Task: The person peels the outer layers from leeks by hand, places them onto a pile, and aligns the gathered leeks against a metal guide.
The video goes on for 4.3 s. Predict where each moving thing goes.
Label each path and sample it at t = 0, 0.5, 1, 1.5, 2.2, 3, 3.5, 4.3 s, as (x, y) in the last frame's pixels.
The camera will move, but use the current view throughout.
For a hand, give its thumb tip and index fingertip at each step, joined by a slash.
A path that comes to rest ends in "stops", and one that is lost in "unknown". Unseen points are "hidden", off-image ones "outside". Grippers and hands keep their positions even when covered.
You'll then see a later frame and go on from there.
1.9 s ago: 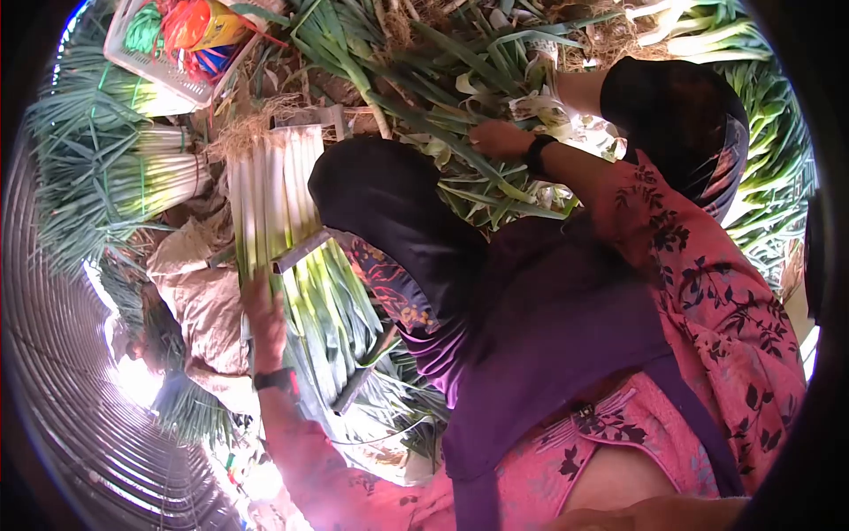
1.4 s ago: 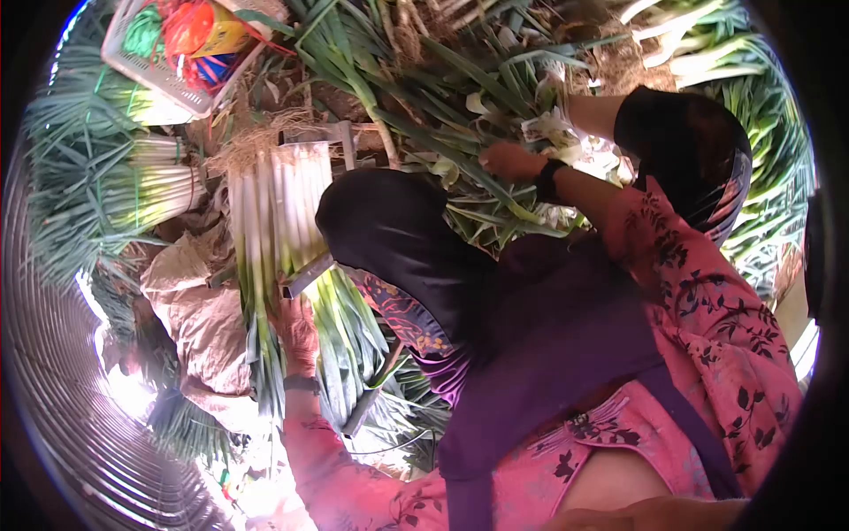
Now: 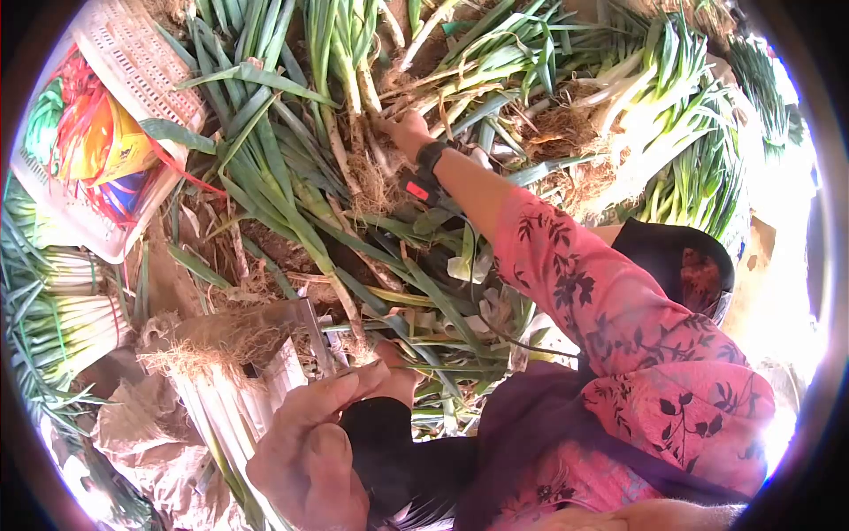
leek with green leaves: (361, 69) (366, 185) (461, 275) (367, 278) outside (306, 413) (316, 396) (326, 356)
left hand: (325, 428)/(342, 376) (321, 407)/(336, 351) (369, 406)/(348, 352) outside outside (366, 465)/(323, 488) (397, 406)/(360, 418) (360, 412)/(273, 393)
right hand: (375, 122)/(395, 129) (395, 294)/(384, 299) (478, 388)/(482, 394) (503, 403)/(501, 373) (469, 514)/(462, 495) (434, 407)/(437, 388) (468, 431)/(456, 414) (474, 378)/(454, 362)

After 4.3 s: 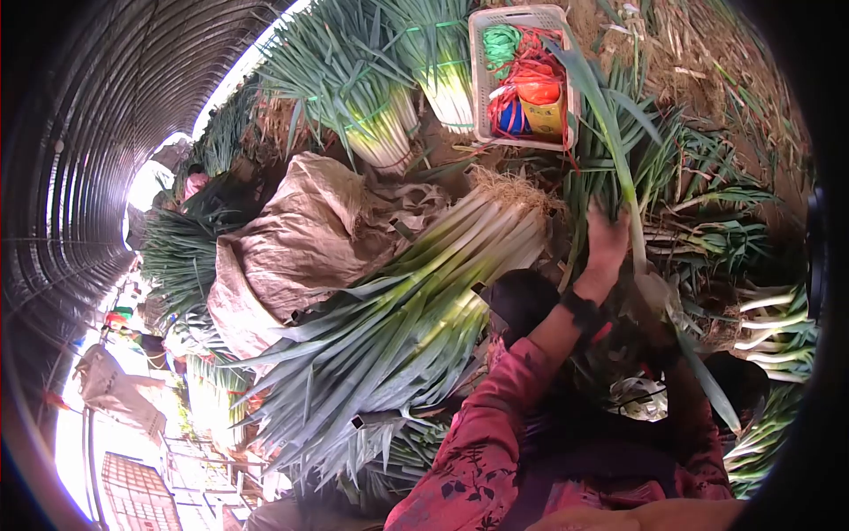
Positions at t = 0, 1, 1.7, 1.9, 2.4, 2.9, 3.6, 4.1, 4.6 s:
leek with green leaves: (629, 196) (657, 185) (624, 180) (599, 203) (553, 185) (527, 176) (572, 188) (577, 176) (538, 179)
left hand: (629, 208)/(608, 189) (657, 238)/(658, 260) (596, 158)/(619, 161) (583, 157)/(609, 169) (505, 136)/(535, 153) (481, 142)/(514, 147) (543, 149)/(581, 143) (577, 154)/(578, 130) (521, 144)/(524, 123)
right hand: (632, 298)/(631, 282) (662, 348)/(661, 366) (627, 296)/(623, 298) (618, 289)/(608, 292) (668, 288)/(662, 295) (634, 385)/(634, 378) (597, 244)/(602, 238) (643, 244)/(635, 241) (634, 362)/(633, 356)

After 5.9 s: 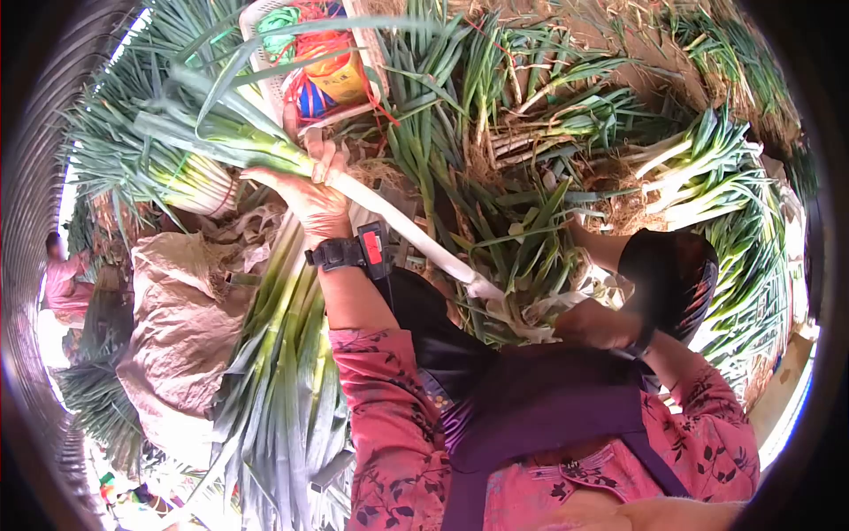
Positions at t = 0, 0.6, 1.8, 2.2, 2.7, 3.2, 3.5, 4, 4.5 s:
leek with green leaves: (308, 166) (433, 154) (304, 286) (314, 267) hidden hidden hidden hidden hidden
leek with green leaves: hidden hidden hidden hidden (545, 73) (481, 85) (474, 68) (510, 85) (493, 100)
left hand: (237, 180)/(298, 106) (439, 142)/(416, 122) (327, 371)/(295, 323) (327, 376)/(306, 329) (474, 151)/(475, 132) (489, 177)/(495, 150) (486, 162)/(491, 145) (482, 171)/(476, 162) (492, 200)/(498, 192)
right hand: (561, 332)/(558, 326) (481, 279)/(483, 263) (358, 225)/(353, 223) (354, 234)/(350, 232) (465, 201)/(466, 199) (470, 135)/(484, 136) (468, 137)/(465, 142) (486, 170)/(480, 176) (508, 238)/(502, 221)

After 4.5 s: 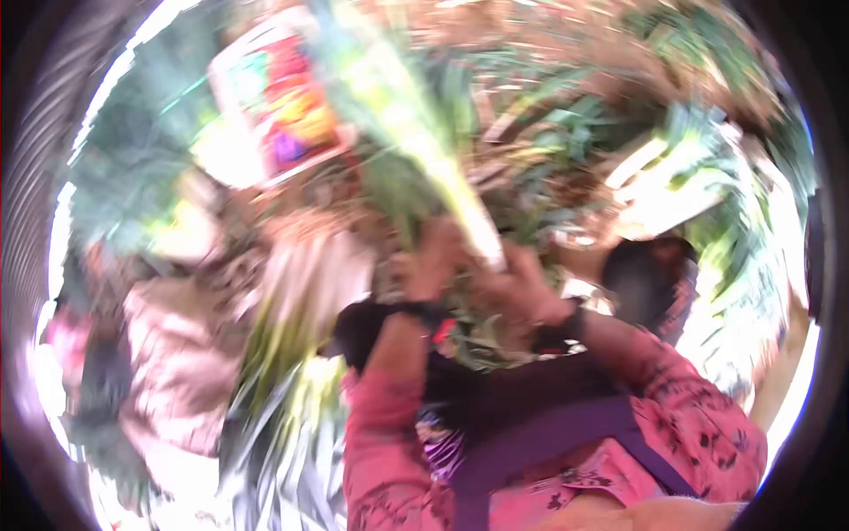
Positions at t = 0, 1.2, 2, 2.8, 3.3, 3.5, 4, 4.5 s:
leek with green leaves: (431, 159) (352, 217) (413, 192) (415, 174) (424, 184) (450, 186) (510, 177) (588, 183)
left hand: (459, 238)/(465, 228) (325, 179)/(351, 172) (363, 162)/(382, 146) (395, 179)/(396, 158) (399, 193)/(405, 179) (409, 199)/(416, 184) (435, 230)/(449, 220) (504, 237)/(502, 230)
right hand: (475, 274)/(468, 258) (425, 234)/(417, 218) (438, 238)/(443, 218) (457, 270)/(468, 258) (463, 277)/(457, 269) (481, 300)/(467, 307) (489, 288)/(483, 276) (494, 287)/(495, 269)

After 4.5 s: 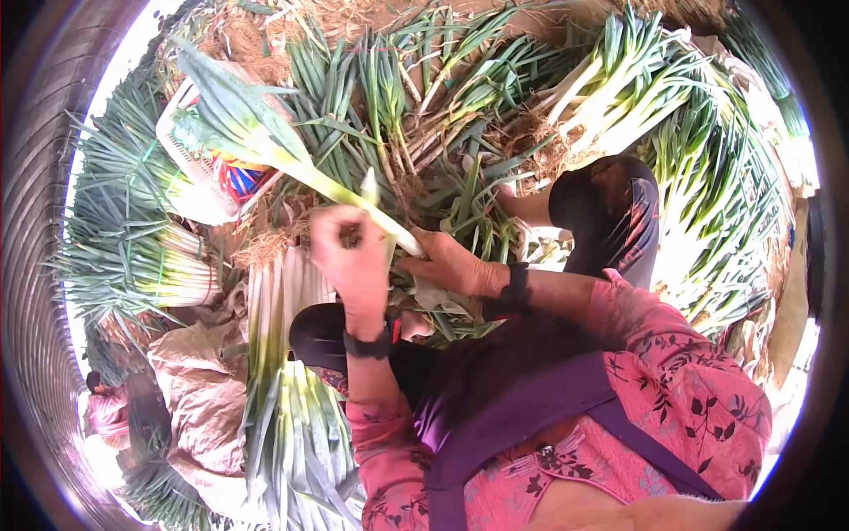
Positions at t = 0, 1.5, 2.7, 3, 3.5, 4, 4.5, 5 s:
leek with green leaves: (312, 177) (256, 242) (253, 222) (248, 221) (271, 213) (282, 206) (229, 254) (237, 381)
left hand: (379, 219)/(368, 215) (206, 232)/(223, 220) (227, 211)/(234, 211) (220, 212)/(231, 202) (246, 197)/(258, 189) (253, 200)/(263, 179) (216, 241)/(223, 239) (228, 414)/(246, 401)
right hand: (399, 265)/(402, 247) (519, 304)/(505, 289) (481, 287)/(494, 284) (387, 231)/(379, 208) (407, 284)/(420, 288) (555, 245)/(546, 232) (323, 270)/(323, 258) (249, 309)/(242, 306)

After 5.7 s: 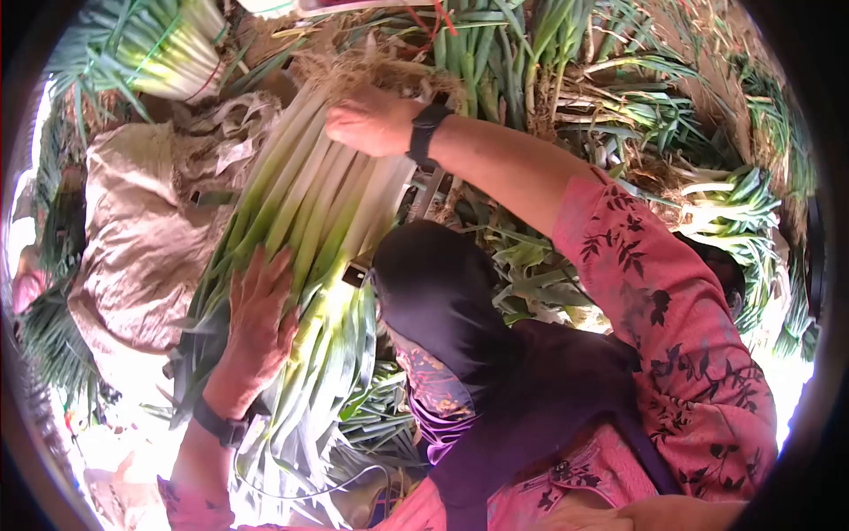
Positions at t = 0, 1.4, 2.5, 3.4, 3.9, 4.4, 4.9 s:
leek with green leaves: hidden (586, 30) (670, 157) (658, 108) (694, 157) (677, 133) (684, 126)
left hand: (290, 309)/(293, 268) (597, 129)/(596, 128) (671, 156)/(670, 117) (653, 371)/(660, 361) (684, 149)/(679, 119) (725, 221)/(720, 226) (750, 158)/(699, 92)
right hand: (353, 130)/(352, 131) (577, 72)/(565, 75) (621, 342)/(608, 323) (598, 255)/(603, 230) (663, 334)/(640, 282) (607, 257)/(623, 242) (653, 303)/(644, 279)

